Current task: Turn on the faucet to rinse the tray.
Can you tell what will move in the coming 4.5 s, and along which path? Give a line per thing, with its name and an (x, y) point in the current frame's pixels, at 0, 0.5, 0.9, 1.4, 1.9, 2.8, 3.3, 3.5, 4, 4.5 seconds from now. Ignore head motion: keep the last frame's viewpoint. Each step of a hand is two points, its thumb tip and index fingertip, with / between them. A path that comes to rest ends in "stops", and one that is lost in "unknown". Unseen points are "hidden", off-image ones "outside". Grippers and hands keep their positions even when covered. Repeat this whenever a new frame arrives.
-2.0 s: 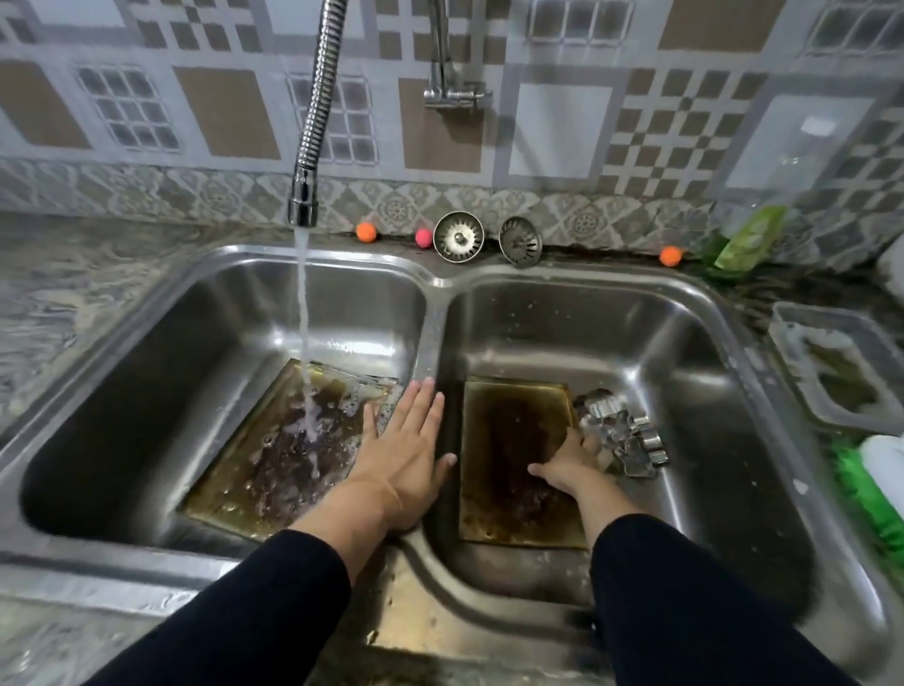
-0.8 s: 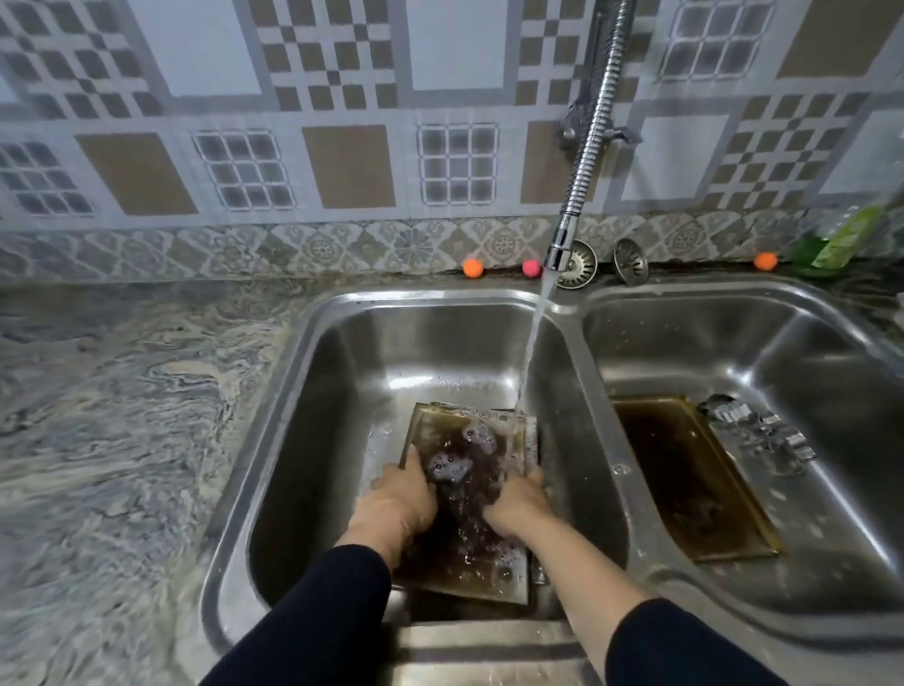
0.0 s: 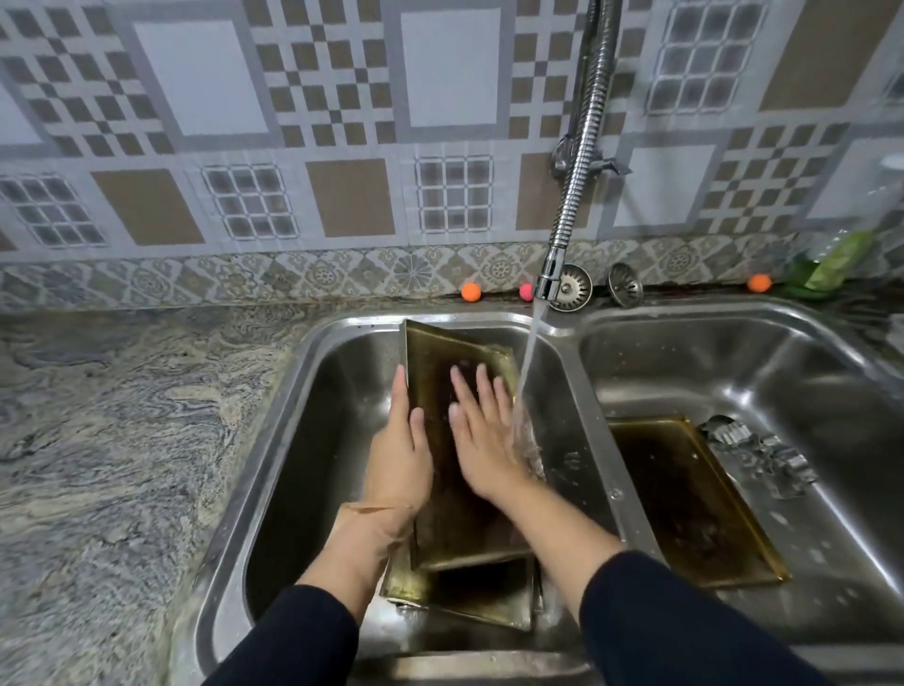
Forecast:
dark stained baking tray: (463, 446) (477, 435) (490, 416) (492, 475) (506, 493) (541, 391) (628, 300) (696, 293) (714, 475) (671, 500)
left hand: (419, 404)/(398, 359) (419, 410)/(399, 369) (441, 392)/(406, 342) (557, 447)/(540, 389) (538, 366)/(527, 319) (536, 408)/(500, 356) (558, 386)/(597, 295) (632, 357)/(639, 267) (652, 497)/(615, 427) (641, 483)/(614, 423)
right hand: (458, 404)/(459, 365) (489, 436)/(483, 384) (454, 332)/(483, 275) (559, 341)/(567, 305) (556, 353)/(562, 316) (643, 297)/(662, 259) (654, 254)/(658, 235) (687, 311)/(709, 285) (726, 463)/(762, 429) (691, 498)/(726, 468)

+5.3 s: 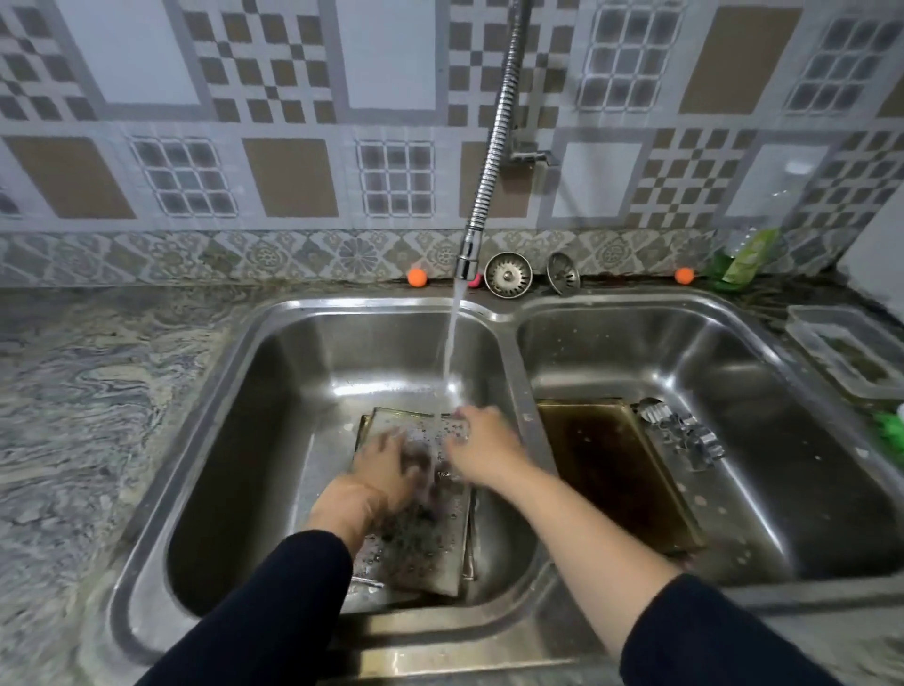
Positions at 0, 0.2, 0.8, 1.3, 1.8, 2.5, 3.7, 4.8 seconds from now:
brown stained baking tray: (414, 502) (402, 497) (399, 494) (391, 485) (387, 434) (395, 435) (443, 349) (671, 465)
left hand: (419, 466)/(408, 429) (374, 483)/(357, 444) (407, 498)/(388, 451) (447, 432)/(445, 390) (397, 372)/(382, 334) (379, 340)/(361, 295) (449, 397)/(420, 345) (579, 484)/(549, 415)
right hand: (447, 435)/(455, 407) (432, 492)/(467, 450) (435, 440)/(438, 425) (449, 387)/(444, 390) (441, 344)/(454, 312) (394, 300)/(430, 296) (571, 270)/(575, 249) (679, 461)/(709, 422)

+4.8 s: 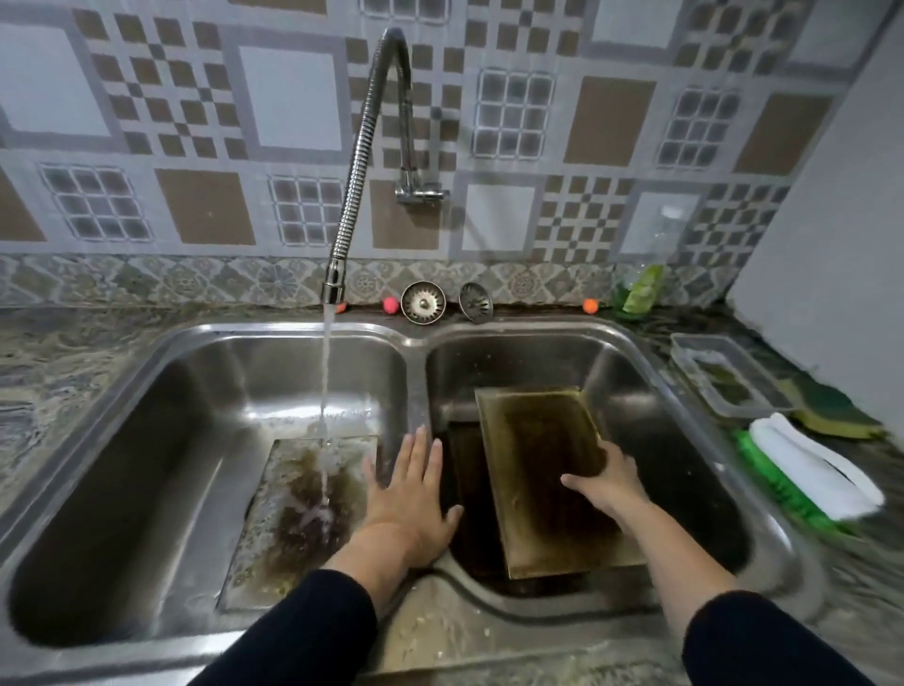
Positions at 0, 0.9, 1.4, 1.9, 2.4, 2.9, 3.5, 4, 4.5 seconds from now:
brown stained baking tray: (551, 481) (510, 493) (505, 486) stops
golden stained baking tray: (304, 521) (304, 521) (304, 521) (299, 514) (284, 483) (283, 468) (241, 452) (219, 457) (236, 477)
left hand: (459, 500)/(437, 435) (454, 488)/(444, 433) (321, 481)/(315, 456) (297, 538)/(282, 484) (333, 497)/(328, 467) (295, 435)/(296, 410) (220, 416)/(212, 373) (318, 423)/(326, 380) (291, 349)/(296, 324)
right hand: (561, 478)/(595, 441) (509, 484)/(527, 447) (330, 501)/(346, 463) (333, 518)/(359, 487) (321, 435)/(338, 417) (349, 396)/(355, 387) (304, 392)/(350, 367) (332, 339)/(365, 309) (338, 349)/(370, 313)

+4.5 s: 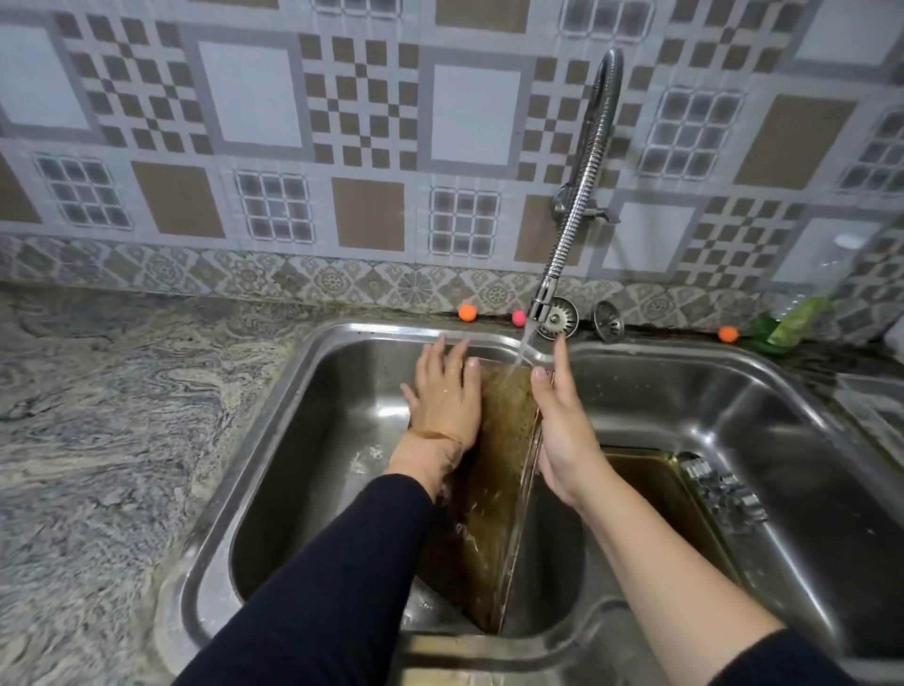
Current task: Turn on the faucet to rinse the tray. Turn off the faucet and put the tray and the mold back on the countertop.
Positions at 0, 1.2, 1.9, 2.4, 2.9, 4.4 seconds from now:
golden stained baking tray: (483, 488) (688, 309) (664, 522) (676, 535) stops
chrome faucet handle: (607, 215) (607, 215) (607, 215) (607, 215) (607, 215) (600, 195)
left hand: (467, 358)/(465, 333) (622, 375)/(648, 286) (605, 508)/(577, 450) (629, 486)/(603, 432) (605, 187)/(608, 118) (683, 268)/(683, 228)
right hand: (531, 365)/(558, 331) (701, 330)/(721, 306) (684, 530)/(721, 487) (674, 497)/(692, 463) (647, 247)/(646, 212) (719, 303)/(715, 289)

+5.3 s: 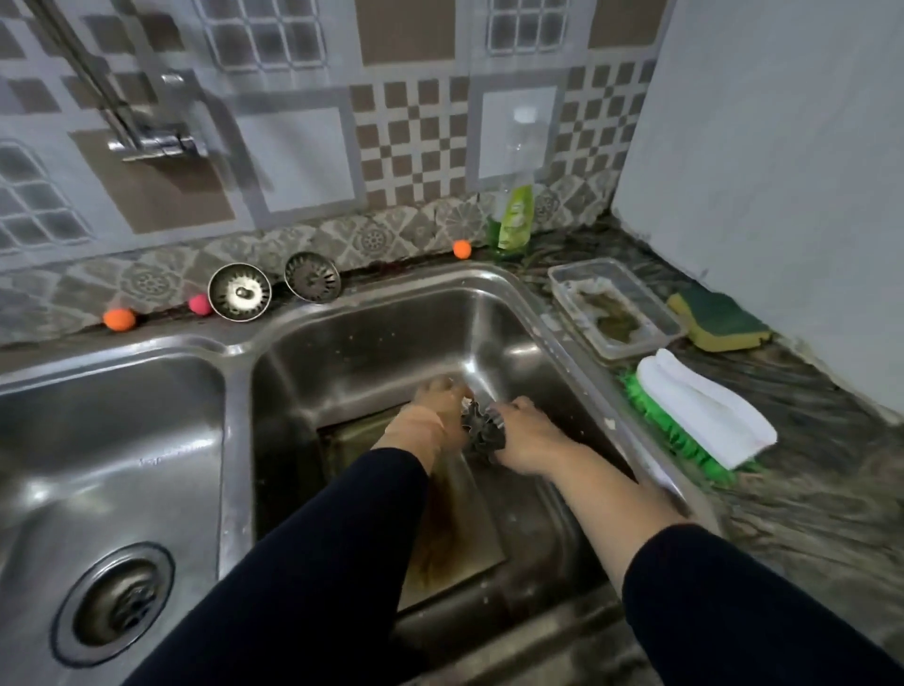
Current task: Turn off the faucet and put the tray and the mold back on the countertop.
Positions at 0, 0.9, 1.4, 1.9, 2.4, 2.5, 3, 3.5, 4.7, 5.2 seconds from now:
golden stained baking tray: (431, 509) (431, 509) (431, 509) (431, 509) (431, 509) (431, 509) (431, 509) (431, 509) (394, 417) (311, 291)
bunch of metal cookie cutters: (482, 426) (481, 414) (458, 387) (414, 477) (434, 481) (434, 482) (434, 482) (415, 489) (394, 402) (316, 302)
flower-shaped cookie cutter: hidden hidden hidden (446, 389) (441, 388) (440, 392) (428, 387) (426, 435) (417, 350) (348, 200)
left hand: (465, 434)/(469, 386) (469, 411)/(486, 395) (441, 398)/(447, 366) (407, 501)/(395, 452) (402, 501)/(396, 444) (402, 500)/(396, 444) (401, 503)/(392, 446) (424, 525)/(358, 441) (392, 410)/(332, 365) (335, 314)/(243, 243)
right hand: (494, 452)/(487, 405) (483, 429)/(488, 391) (468, 409)/(457, 360) (423, 514)/(403, 447) (458, 395)/(426, 372) (463, 395)/(427, 376) (423, 394)/(411, 373) (418, 423)/(415, 397) (394, 395)/(408, 346) (333, 281)/(344, 174)

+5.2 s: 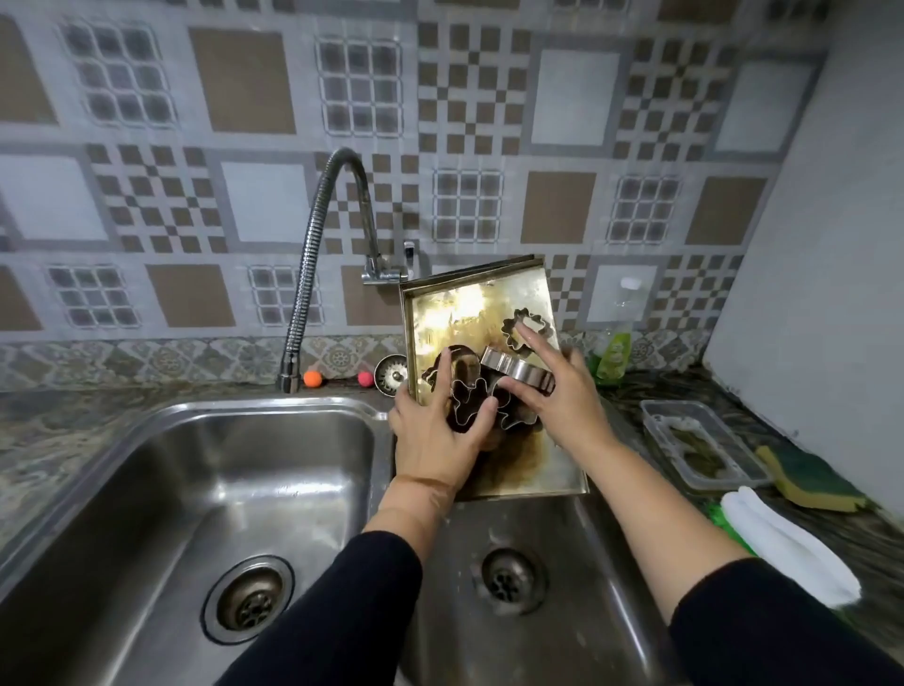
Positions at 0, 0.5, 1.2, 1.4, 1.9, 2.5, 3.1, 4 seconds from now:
golden stained baking tray: (489, 379) (489, 307) (482, 275) (473, 319) (462, 549) outside outside (15, 441)
bunch of metal cookie cutters: (487, 386) (487, 326) (484, 301) (474, 336) (461, 525) outside outside (27, 418)
flower-shaped cookie cutter: (524, 331) (528, 250) (525, 213) (522, 261) (512, 482) outside outside (48, 395)
left hand: (496, 396)/(449, 344) (499, 339)/(445, 276) (493, 313)/(435, 246) (481, 355)/(431, 283) (467, 535)/(422, 459) outside outside outside
right hand: (499, 376)/(519, 315) (503, 313)/(532, 226) (499, 285)/(529, 188) (493, 325)/(532, 236) (475, 517)/(518, 443) outside/(249, 622) outside (35, 402)/(88, 386)

